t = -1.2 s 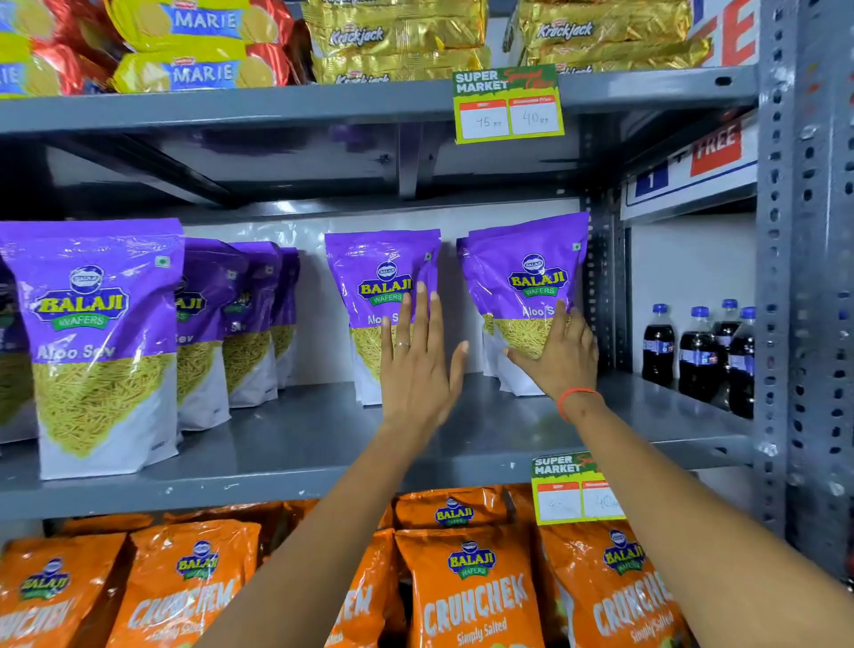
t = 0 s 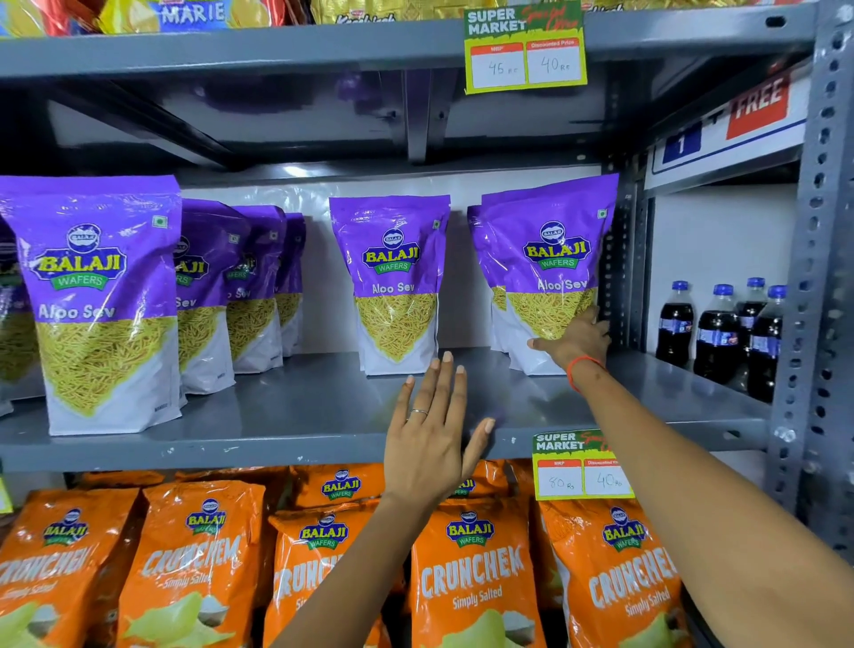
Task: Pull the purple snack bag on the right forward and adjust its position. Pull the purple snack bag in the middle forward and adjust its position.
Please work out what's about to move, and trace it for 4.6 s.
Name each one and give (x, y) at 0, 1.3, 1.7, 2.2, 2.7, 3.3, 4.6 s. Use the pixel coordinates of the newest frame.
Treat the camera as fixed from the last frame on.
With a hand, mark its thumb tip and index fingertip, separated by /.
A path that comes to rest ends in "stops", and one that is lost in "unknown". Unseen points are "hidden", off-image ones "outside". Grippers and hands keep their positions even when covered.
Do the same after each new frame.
purple Balaji Aloo Sev bag: (550, 274) (622, 275) (628, 276) (626, 276) (623, 275) (623, 272) (593, 281)
left hand: (485, 409)/(453, 369) (484, 406)/(444, 378) (484, 406)/(444, 378) (482, 411)/(443, 376) (483, 409)/(444, 377) (474, 407)/(435, 371) (303, 407)/(287, 372)
right hand: (529, 345)/(598, 309) (590, 378)/(685, 327) (596, 380)/(690, 325) (585, 367)/(702, 329) (581, 362)/(689, 326) (570, 360)/(674, 326) (347, 344)/(424, 306)

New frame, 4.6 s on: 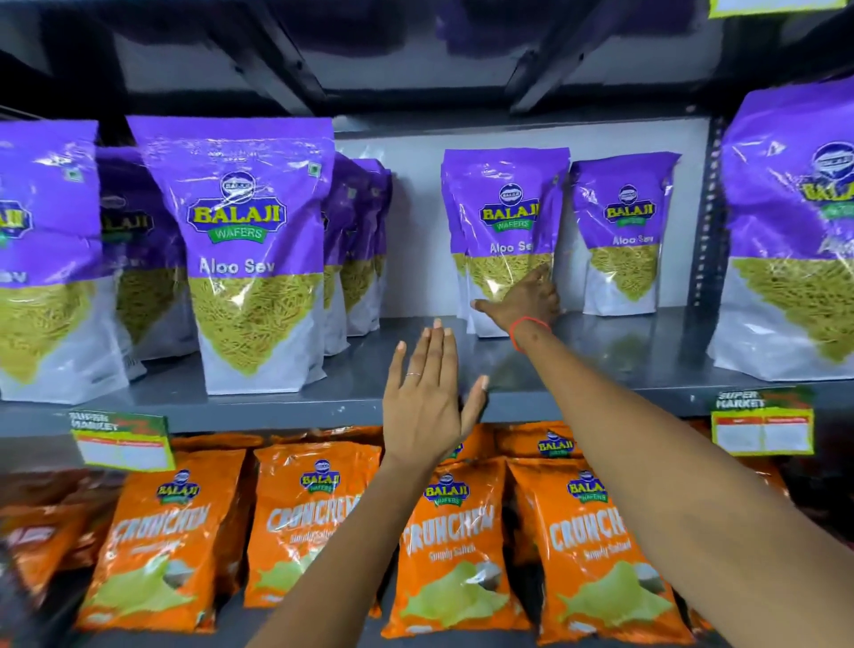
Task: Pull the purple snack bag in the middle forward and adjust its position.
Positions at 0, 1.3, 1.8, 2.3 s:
purple Balaji Aloo Sev bag: (507, 242) (532, 243) (546, 245) (548, 245)
right hand: (471, 305)/(548, 266) (490, 319)/(590, 269) (498, 328)/(615, 275) (499, 334)/(615, 281)

